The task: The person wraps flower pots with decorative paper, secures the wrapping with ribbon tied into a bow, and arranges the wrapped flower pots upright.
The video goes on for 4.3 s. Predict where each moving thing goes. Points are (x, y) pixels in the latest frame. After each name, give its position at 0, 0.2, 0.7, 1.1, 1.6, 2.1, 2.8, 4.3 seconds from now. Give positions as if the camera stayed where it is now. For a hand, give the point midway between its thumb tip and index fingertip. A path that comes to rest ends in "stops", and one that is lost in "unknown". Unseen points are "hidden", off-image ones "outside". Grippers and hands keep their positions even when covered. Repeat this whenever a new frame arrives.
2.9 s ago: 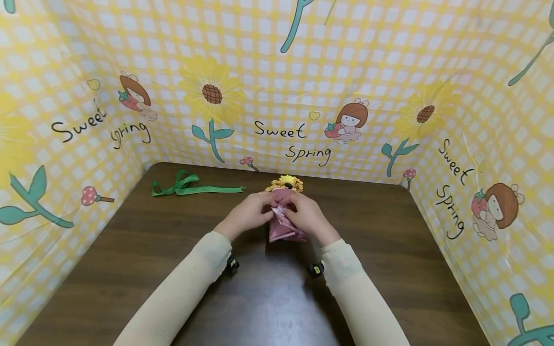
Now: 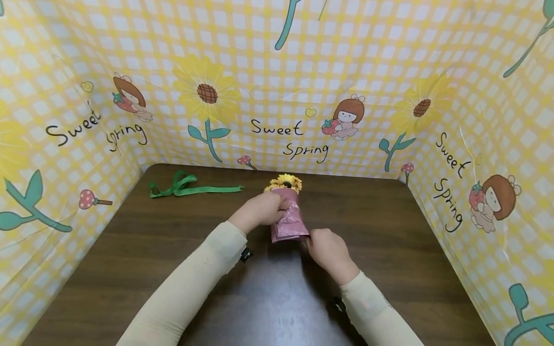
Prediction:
sunflowers wrapped in pink paper: (287, 210) (288, 209) (288, 209) (289, 211) (288, 210) (289, 210) (290, 211) (288, 221)
right hand: (303, 242) (306, 243) (301, 243) (301, 244) (282, 234) (272, 238) (267, 242) (287, 216)

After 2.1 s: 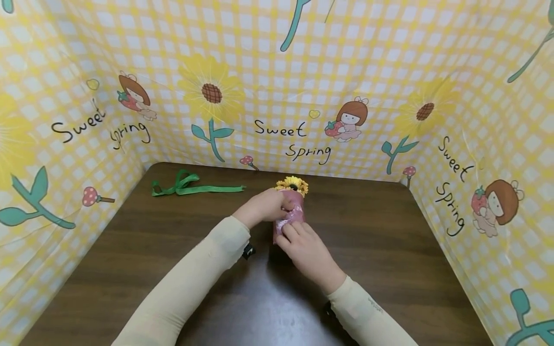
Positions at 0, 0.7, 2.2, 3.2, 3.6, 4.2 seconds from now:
sunflowers wrapped in pink paper: (291, 210) (292, 212) (290, 222) (291, 227) stops
left hand: (281, 213) (282, 212) (277, 216) (275, 226) (276, 228) (242, 197)
right hand: (274, 238) (269, 242) (289, 217) (280, 230) stops

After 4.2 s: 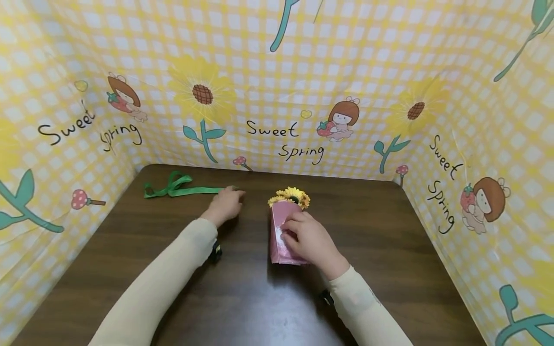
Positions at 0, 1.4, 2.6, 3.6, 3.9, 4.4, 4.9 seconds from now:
green ribbon: (179, 188) (223, 186) (226, 187) (232, 188) (255, 191) (262, 193) (266, 193)
left hand: (236, 198) (315, 181) (282, 229) (276, 232) (280, 233) stops
right hand: (273, 230) (274, 230) (289, 222) (324, 186) (346, 194) (367, 212) (368, 217)

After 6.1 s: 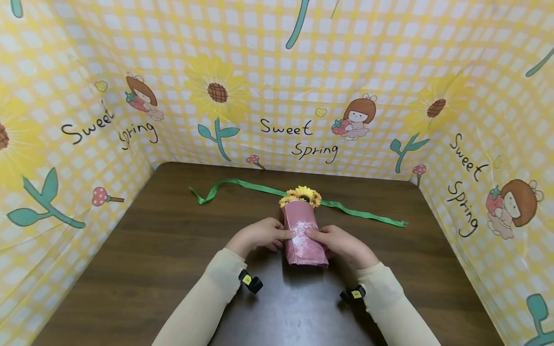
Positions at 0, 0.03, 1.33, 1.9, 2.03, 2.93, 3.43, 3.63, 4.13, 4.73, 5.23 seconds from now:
sunflowers wrapped in pink paper: (302, 228) (302, 227) (292, 190) (293, 195) (293, 198) (293, 193) (293, 201) (293, 209) (291, 223) (290, 222) (287, 222)
green ribbon: (279, 192) (279, 192) (279, 192) (279, 192) (279, 192) (254, 189) (254, 198) (256, 206) (252, 218) (265, 226) (265, 226)
left hand: (282, 236) (283, 235) (275, 190) (276, 195) (276, 197) (275, 193) (274, 201) (273, 208) (272, 223) (270, 222) (234, 210)
right hand: (299, 237) (298, 237) (286, 190) (288, 198) (288, 200) (289, 194) (290, 202) (289, 211) (288, 226) (286, 218) (277, 227)

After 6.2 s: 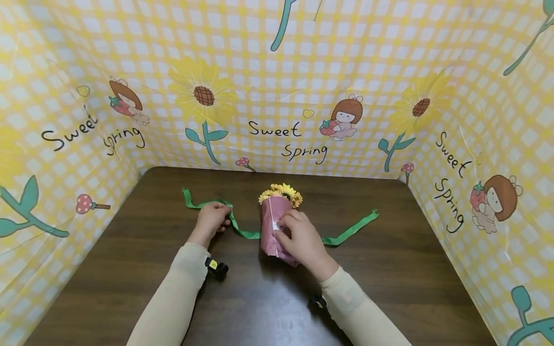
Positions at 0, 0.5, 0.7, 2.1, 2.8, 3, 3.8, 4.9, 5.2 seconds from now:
green ribbon: (257, 236) (263, 217) (280, 181) (305, 234) (302, 234) (293, 231) (290, 214) (282, 215) (281, 212)
left hand: (223, 208) (230, 177) (267, 195) (273, 231) (274, 232) (272, 233) (273, 235) (269, 222) (268, 222)
right hand: (268, 229) (268, 229) (267, 227) (344, 215) (357, 228) unknown

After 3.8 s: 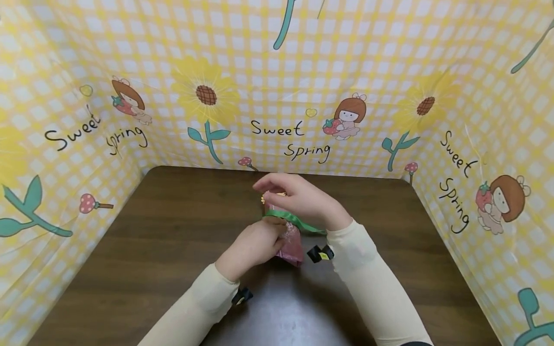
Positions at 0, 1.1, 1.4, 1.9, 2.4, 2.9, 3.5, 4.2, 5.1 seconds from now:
green ribbon: (294, 220) (289, 217) (287, 215) (284, 215) (284, 214) (281, 216) (281, 216) (284, 218) (288, 219)
left hand: (276, 235) (271, 222) (270, 222) (270, 216) (264, 211) (265, 208) (269, 210) stops
right hand: (252, 194) (280, 218) (282, 216) (285, 218) (285, 213) (278, 225) (276, 223) (281, 219) (287, 212)

